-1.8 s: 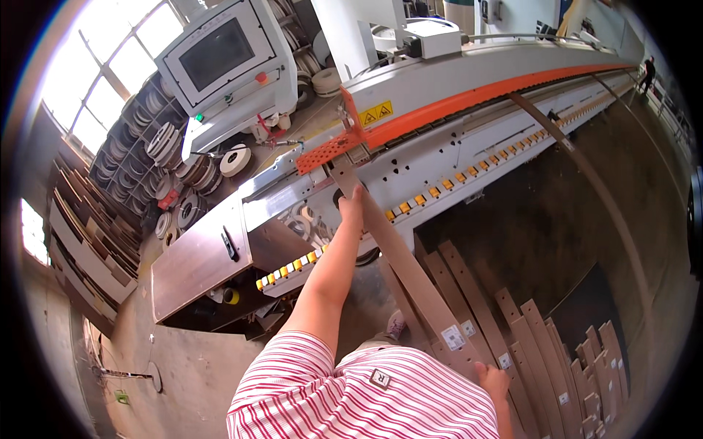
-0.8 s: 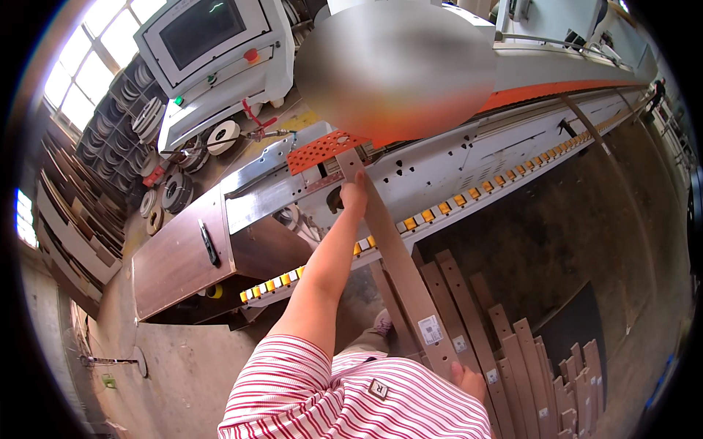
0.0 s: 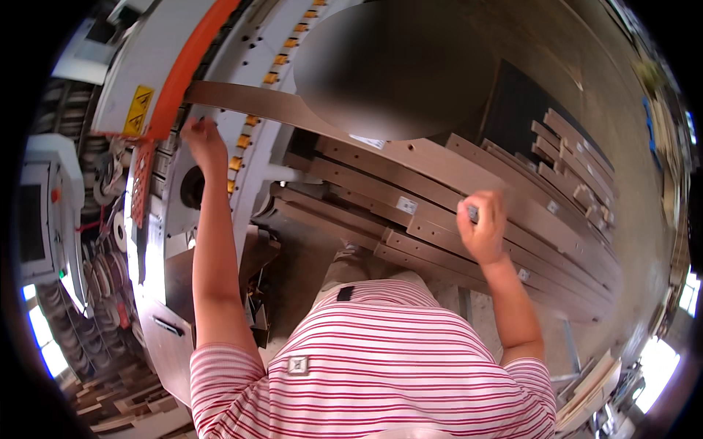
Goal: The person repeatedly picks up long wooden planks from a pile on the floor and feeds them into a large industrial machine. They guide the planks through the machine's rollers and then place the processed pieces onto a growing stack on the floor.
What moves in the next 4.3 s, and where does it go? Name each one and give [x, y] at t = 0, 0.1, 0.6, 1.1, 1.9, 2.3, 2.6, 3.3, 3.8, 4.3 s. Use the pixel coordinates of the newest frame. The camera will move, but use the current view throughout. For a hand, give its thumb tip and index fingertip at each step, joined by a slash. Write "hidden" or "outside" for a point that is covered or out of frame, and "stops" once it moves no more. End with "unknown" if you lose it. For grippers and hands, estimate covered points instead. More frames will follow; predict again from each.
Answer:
long brown wooden plank: [472, 244] [472, 244] [500, 259] [500, 267] [485, 272] [407, 321] [329, 284] [277, 243] [279, 222] [399, 171]
left hand: [210, 119]/[199, 119] [269, 180]/[256, 171] [307, 276]/[297, 262] [329, 276]/[323, 268] [340, 271]/[340, 269] [335, 228]/[337, 220] [206, 181]/[211, 183] [195, 167]/[205, 177] [193, 161]/[206, 172] [231, 95]/[244, 100]
right hand: [463, 206]/[470, 202] [457, 240]/[462, 232] [456, 248]/[457, 238] [455, 254]/[459, 236] [451, 258]/[454, 242] [397, 270]/[403, 235] [476, 276]/[486, 272] [430, 265]/[455, 258] [435, 255]/[459, 249] [463, 200]/[475, 184]

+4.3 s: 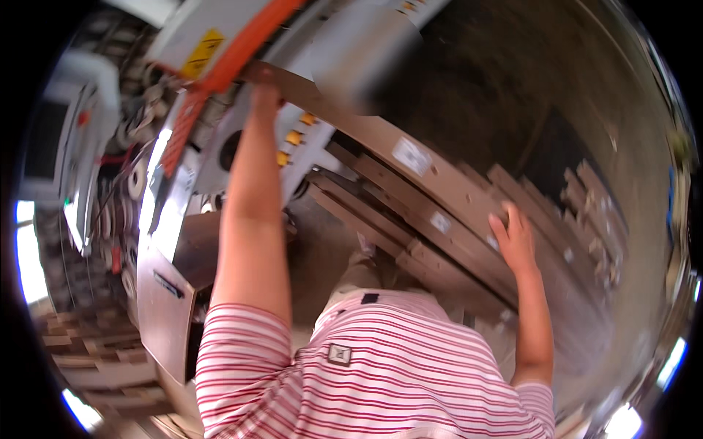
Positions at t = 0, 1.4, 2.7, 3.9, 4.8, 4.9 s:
long brown wooden plank: hidden [440, 276] [332, 221] [563, 105] stops
long brown wooden plank: hidden hidden hidden [465, 282] [436, 247] [436, 231]
left hand: [264, 70]/[276, 77] [344, 216]/[354, 208] [214, 138]/[225, 150] [329, 185]/[318, 172] [399, 235]/[406, 223] [386, 215]/[394, 208]
right hand: [493, 220]/[505, 206] [430, 267]/[432, 244] [456, 272]/[476, 275] [433, 278]/[443, 264] [446, 275]/[460, 247] [447, 276]/[467, 243]

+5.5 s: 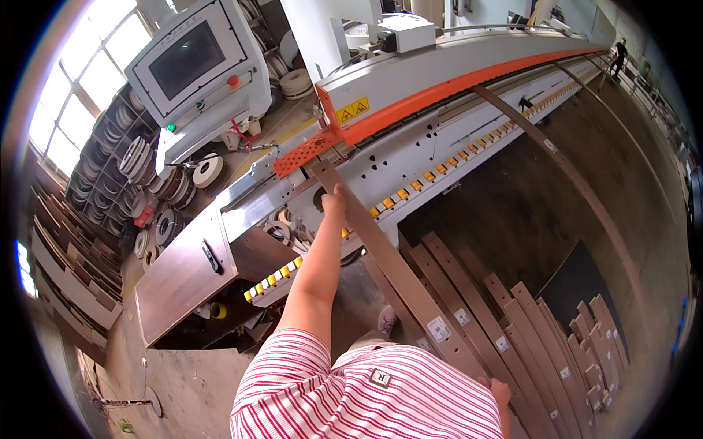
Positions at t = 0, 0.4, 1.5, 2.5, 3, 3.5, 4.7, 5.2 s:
long brown wooden plank: [412, 291] [411, 272] [438, 268] [550, 254] stops
long brown wooden plank: hidden hidden hidden [482, 375] [456, 315] [408, 284] [411, 245] [563, 216]
left hand: [336, 183]/[334, 194] [337, 176]/[338, 189] [360, 157]/[358, 168] [383, 308]/[382, 307] [398, 233]/[398, 234] [334, 182]/[332, 188] [347, 167]/[347, 183] [377, 162]/[368, 160]
right hand: [478, 379]/[489, 390] [475, 357]/[491, 369] [503, 333]/[515, 348] [448, 355]/[455, 351] [460, 349]/[472, 341] [470, 366]/[481, 375] [479, 337]/[490, 351] [510, 321]/[521, 316]

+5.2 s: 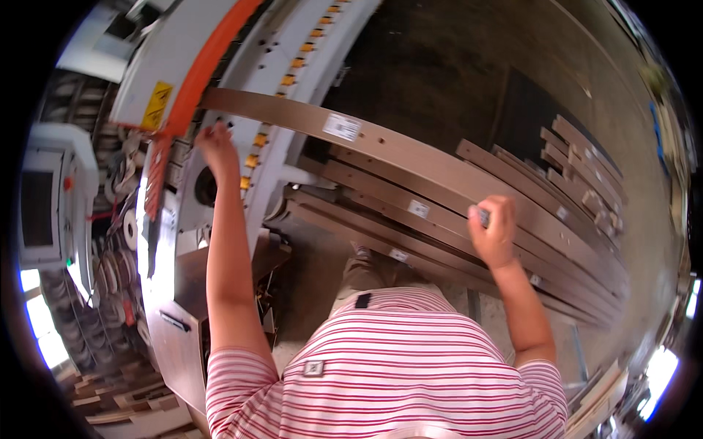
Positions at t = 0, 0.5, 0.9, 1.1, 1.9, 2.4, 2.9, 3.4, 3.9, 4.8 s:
long brown wooden plank: [456, 225] [456, 229] [445, 236] [402, 255] [315, 225] [301, 222] [291, 210] [373, 173] outside outside
long brown wooden plank: hidden hidden hidden hidden hidden hidden hidden hidden [467, 246] [495, 273]
left hand: [221, 124]/[213, 127] [308, 273]/[297, 258] [297, 245]/[297, 241] [292, 216]/[300, 211] [211, 154]/[211, 175] [209, 153]/[210, 173] [208, 150]/[212, 170] [226, 122]/[222, 123] [313, 250]/[303, 234] [268, 198]/[278, 194]
right hand: [471, 212]/[482, 203] [449, 230]/[452, 213] [459, 250]/[465, 229] [470, 279]/[476, 250] [451, 259]/[468, 256] [445, 259]/[466, 256] [450, 256]/[470, 253] [468, 198]/[477, 194] [444, 243]/[448, 231] [396, 261]/[401, 232]

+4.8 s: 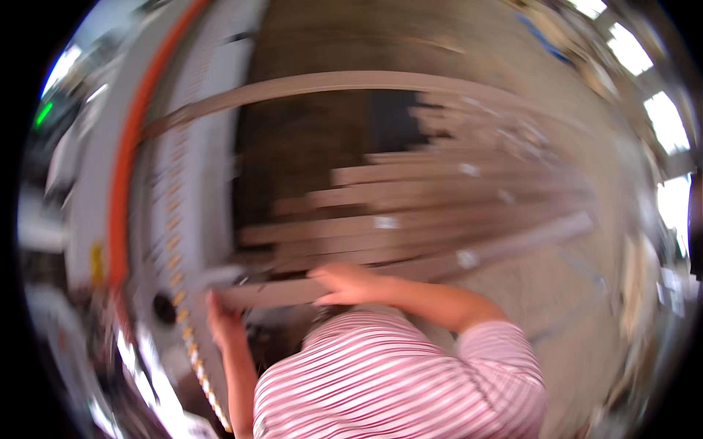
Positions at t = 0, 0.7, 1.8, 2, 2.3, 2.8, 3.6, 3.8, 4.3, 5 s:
long brown wooden plank: [379, 277] [244, 310] [217, 299] [217, 292] [231, 259] [263, 109] stops
long brown wooden plank: hidden hidden hidden hidden hidden [397, 257] [324, 268] [294, 278] [268, 288] [249, 288]
left hand: [211, 296]/[219, 291] [162, 280]/[168, 299] [156, 275]/[164, 285] [155, 271]/[164, 282] [157, 243]/[163, 255] [221, 279]/[208, 277] [222, 282]/[227, 278] [192, 289]/[196, 288] [161, 283]/[164, 309] [156, 277]/[162, 289]
right hand: [322, 305]/[318, 280] [379, 282]/[401, 273] [351, 281]/[377, 274] [350, 274]/[375, 267] [342, 244]/[368, 241] [370, 249]/[363, 233] [381, 278]/[372, 251] [370, 284]/[366, 256] [394, 271]/[411, 262] [367, 286]/[396, 276]

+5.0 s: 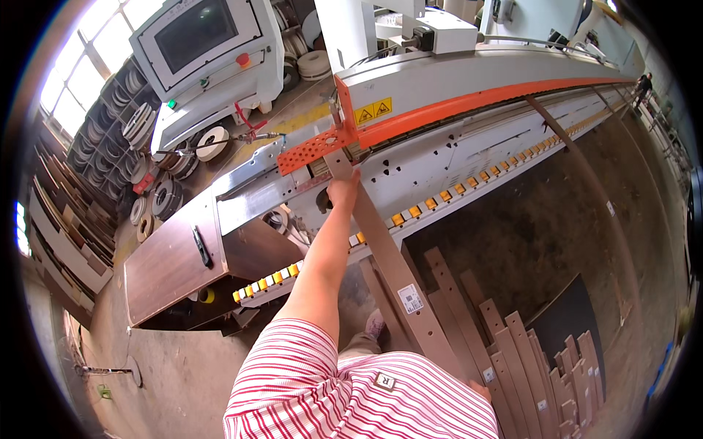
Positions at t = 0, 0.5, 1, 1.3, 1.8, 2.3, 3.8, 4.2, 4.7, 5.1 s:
long brown wooden plank: [401, 280] [407, 268] [469, 287] [631, 232] stops
long brown wooden plank: [503, 344] [503, 344] [503, 344] [503, 344] [478, 357] [474, 355] [452, 353] [416, 312] [400, 288] [401, 282]
left hand: [360, 172]/[345, 180] [363, 169]/[349, 177] [395, 159]/[385, 158] [403, 199]/[394, 188] [327, 329]/[325, 320] [331, 327]/[328, 325] [409, 269]/[407, 267] [362, 191]/[334, 198] [358, 179]/[341, 190] [360, 177]/[340, 187]
right hand: [457, 382]/[467, 395] [462, 381]/[472, 395] [499, 354]/[504, 364] [507, 366]/[515, 365] [466, 348]/[477, 344] [468, 357]/[475, 348] [465, 382]/[473, 382] [471, 405]/[479, 410] [455, 393]/[466, 403] [458, 395]/[470, 402]

